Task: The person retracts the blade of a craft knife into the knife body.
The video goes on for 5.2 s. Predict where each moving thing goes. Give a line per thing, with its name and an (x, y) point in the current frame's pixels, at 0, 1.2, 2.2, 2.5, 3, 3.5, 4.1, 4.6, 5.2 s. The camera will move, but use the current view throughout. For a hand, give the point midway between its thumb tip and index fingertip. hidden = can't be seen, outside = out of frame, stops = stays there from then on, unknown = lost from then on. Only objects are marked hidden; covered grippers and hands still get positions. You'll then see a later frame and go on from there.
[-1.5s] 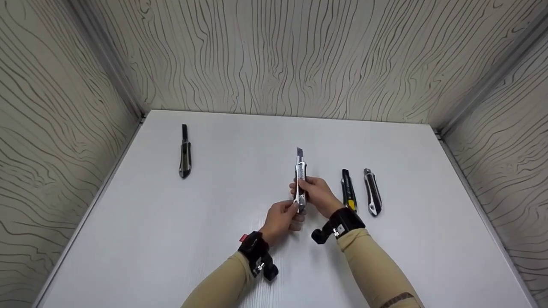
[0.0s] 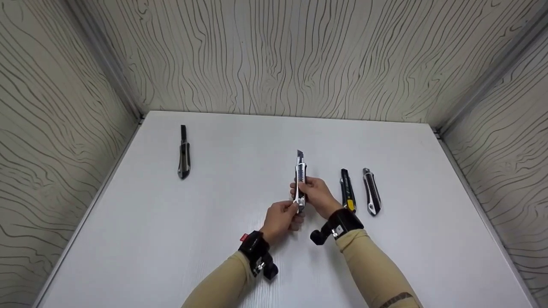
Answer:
silver and black craft knife: (301, 182) (299, 182) (301, 181) (302, 181) (300, 182) (300, 183) (299, 184) (300, 185) (311, 186)
left hand: (306, 215) (306, 216) (307, 213) (306, 214) (307, 215) (306, 216) (306, 216) (307, 217) (318, 218)
right hand: (303, 190) (302, 192) (304, 191) (304, 192) (304, 193) (303, 194) (302, 195) (303, 198) (316, 198)

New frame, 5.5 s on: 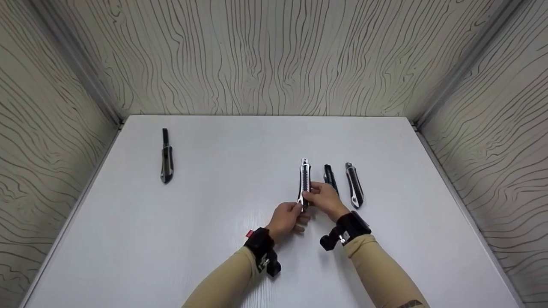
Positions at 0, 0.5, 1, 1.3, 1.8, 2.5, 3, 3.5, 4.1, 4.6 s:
left hand: (312, 215) (316, 217) (309, 215) (306, 215) (298, 211) (277, 199) (226, 186) (176, 187) stops
right hand: (311, 196) (316, 198) (315, 200) (314, 200) (316, 204) (314, 194) (280, 197) (255, 201) (257, 200) (260, 199)

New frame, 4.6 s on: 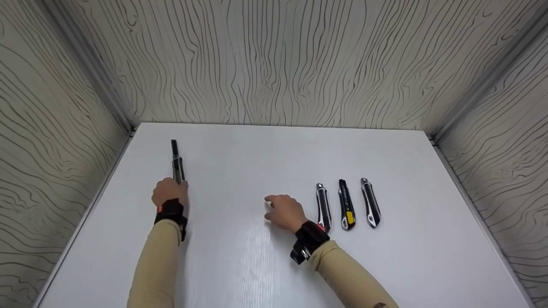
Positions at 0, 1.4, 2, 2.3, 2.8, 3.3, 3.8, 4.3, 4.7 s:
silver and black craft knife: (178, 171) (248, 171) (296, 189) (305, 195) (304, 199) (302, 202) (298, 205) stops
left hand: (188, 195) (253, 197) (294, 214) (303, 220) (306, 224) (300, 222) (302, 230) stops
right hand: (273, 215) (299, 211) (314, 197) (315, 196) (313, 196) (309, 195) (304, 195) stops

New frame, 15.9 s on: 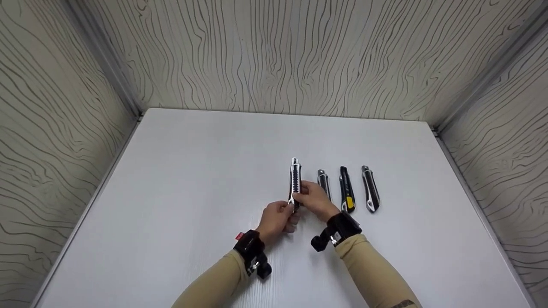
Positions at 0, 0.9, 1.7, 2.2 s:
silver and black craft knife: (295, 186) (305, 191) stops
right hand: (300, 197) (311, 204) stops

